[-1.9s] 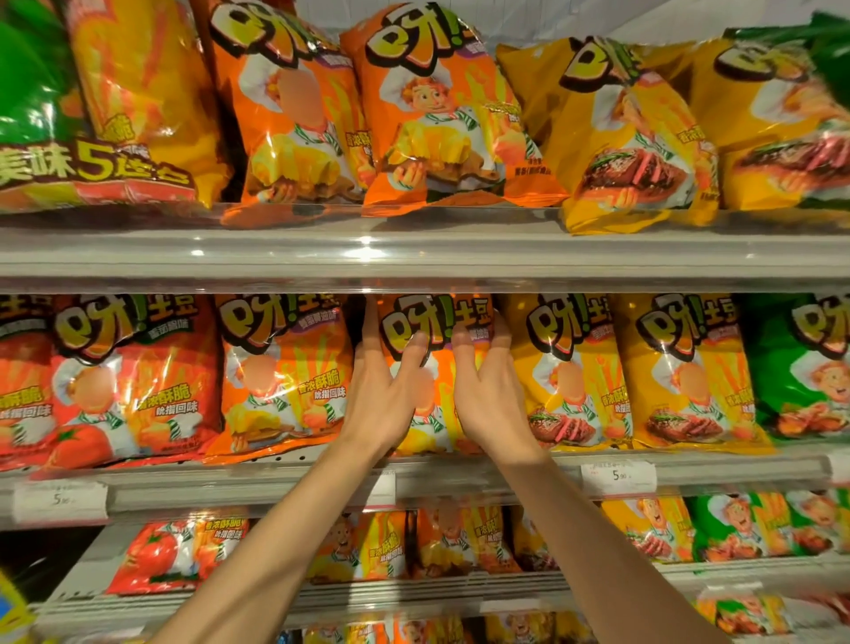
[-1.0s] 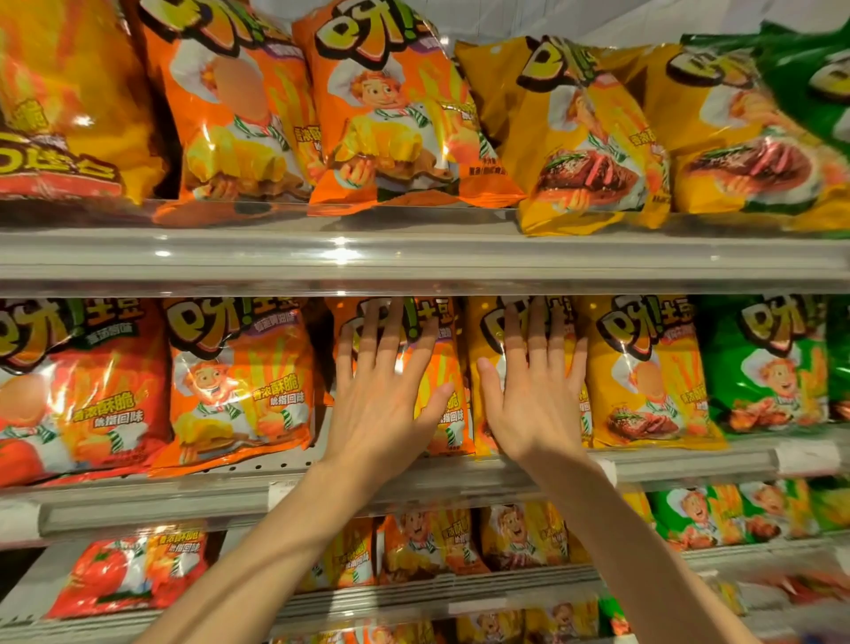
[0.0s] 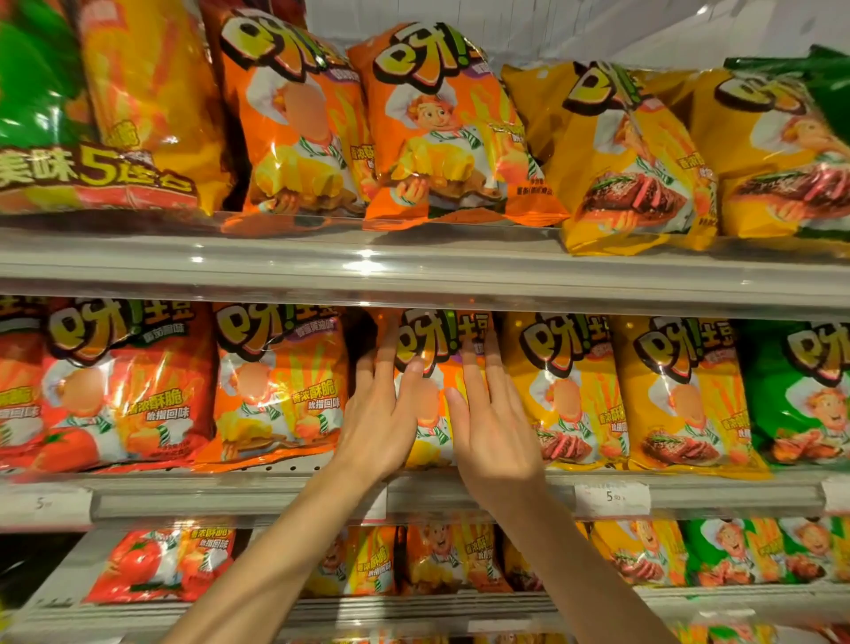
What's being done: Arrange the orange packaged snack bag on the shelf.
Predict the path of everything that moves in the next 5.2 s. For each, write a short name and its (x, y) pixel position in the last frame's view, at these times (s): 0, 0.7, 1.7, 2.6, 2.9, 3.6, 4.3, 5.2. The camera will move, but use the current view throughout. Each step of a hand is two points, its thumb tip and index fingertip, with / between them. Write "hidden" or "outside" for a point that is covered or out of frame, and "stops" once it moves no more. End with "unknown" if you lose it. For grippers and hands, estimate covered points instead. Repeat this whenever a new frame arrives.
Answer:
orange snack bag: (279, 382) (279, 382) (277, 374) (292, 384) (296, 384) (293, 383) (301, 387) (306, 385)
left hand: (414, 360)/(395, 319) (345, 455)/(354, 427) (240, 390)/(212, 342) (231, 307)/(242, 314) (239, 313)/(237, 319) (270, 366)/(241, 313) (346, 380)/(344, 334) (266, 361)/(248, 334)
right hand: (454, 390)/(463, 359) (464, 461)/(465, 443) (321, 419)/(318, 407) (327, 315)/(348, 316) (319, 327)/(348, 328) (325, 363)/(349, 327) (380, 361)/(416, 324) (331, 397)/(347, 375)

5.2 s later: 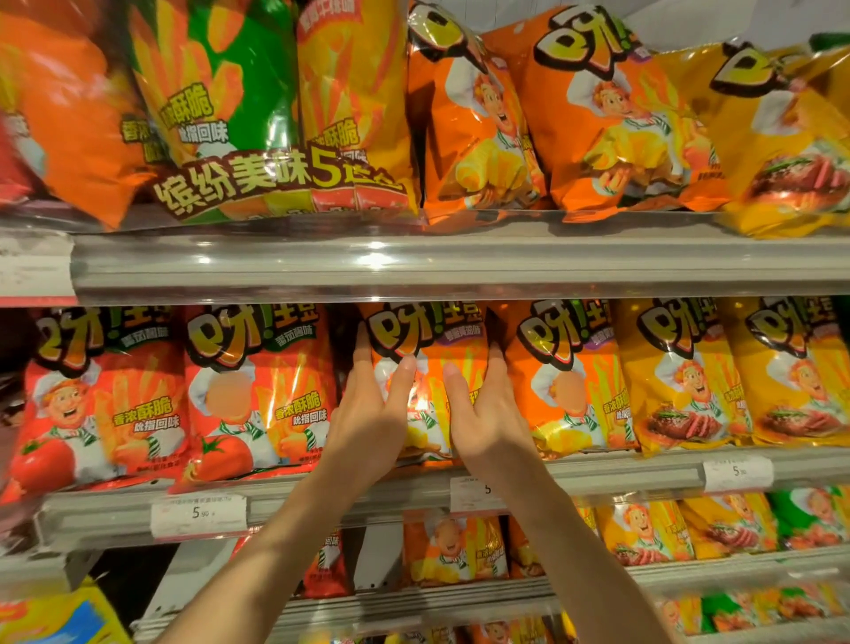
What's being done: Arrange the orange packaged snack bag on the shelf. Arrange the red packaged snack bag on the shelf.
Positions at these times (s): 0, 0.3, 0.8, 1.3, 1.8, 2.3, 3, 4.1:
red tomato snack bag: (259, 390) (259, 390) (259, 390) (259, 390) (259, 390) (275, 388) (295, 388) (290, 389)
left hand: (409, 358)/(369, 332) (407, 363)/(365, 327) (433, 375)/(391, 322) (353, 408)/(346, 376) (161, 427)/(174, 412) (220, 317)/(235, 352) (246, 310)/(241, 304) (258, 346)/(254, 307)
right hand: (459, 391)/(467, 368) (458, 387)/(471, 353) (494, 360)/(523, 311) (470, 409)/(479, 369) (346, 456)/(350, 449) (308, 305)/(345, 312) (327, 313)/(359, 318) (324, 358)/(348, 343)

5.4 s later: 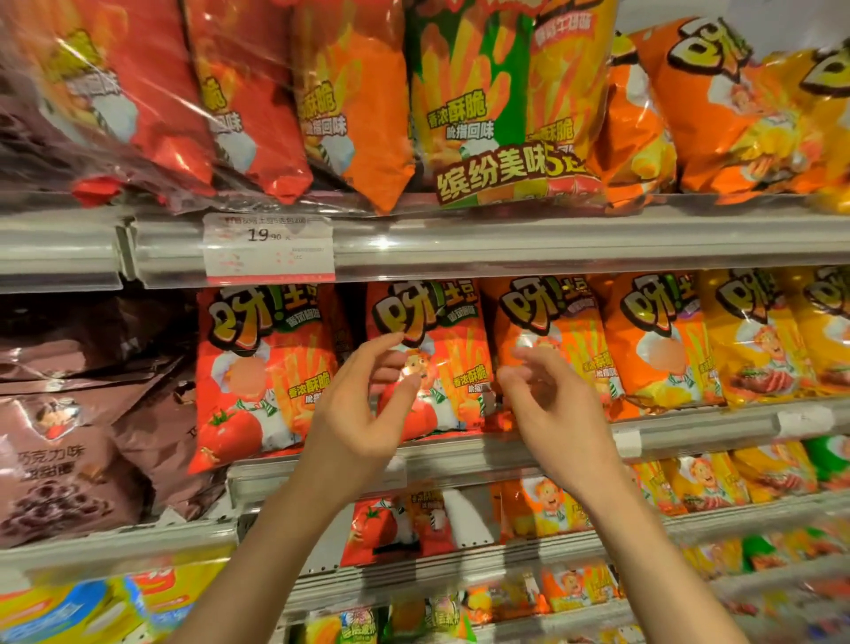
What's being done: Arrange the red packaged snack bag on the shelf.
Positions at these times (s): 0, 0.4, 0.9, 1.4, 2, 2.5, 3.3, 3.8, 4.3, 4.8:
red tomato snack bag: (264, 373) (264, 373) (264, 373) (274, 370) (279, 372) (275, 371) (295, 369) stops
left hand: (415, 376)/(408, 340) (296, 429)/(304, 410) (250, 411)/(256, 394) (234, 317)/(194, 306) (225, 297)/(222, 296) (213, 288)/(221, 290) (238, 294)/(251, 297) (312, 366)/(303, 331) (346, 357)/(331, 309) (321, 346)/(319, 307)
right hand: (504, 372)/(505, 357) (451, 458)/(441, 451) (416, 404)/(407, 397) (272, 320)/(316, 309) (294, 307)/(318, 295) (294, 316)/(330, 296) (322, 318)/(365, 309) (371, 343)/(385, 313) (382, 347)/(414, 302) (390, 346)/(421, 315)

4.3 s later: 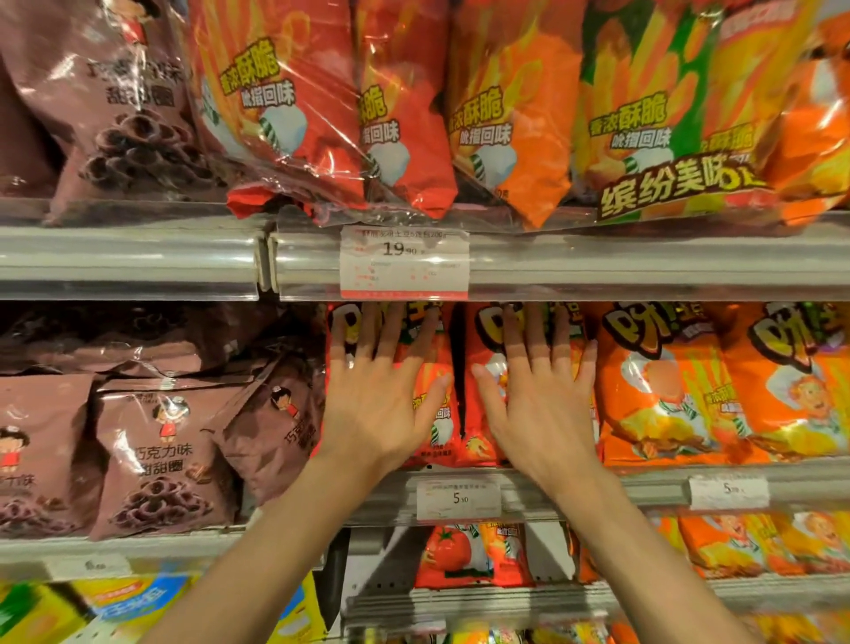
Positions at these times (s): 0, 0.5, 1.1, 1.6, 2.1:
left hand: (442, 374)/(425, 322) (421, 362)/(416, 320) (388, 354)/(340, 306) (394, 354)/(340, 311) (388, 375)/(367, 338)
right hand: (480, 365)/(511, 319) (492, 366)/(518, 333) (525, 360)/(559, 329) (522, 363)/(556, 334) (530, 368)/(556, 336)

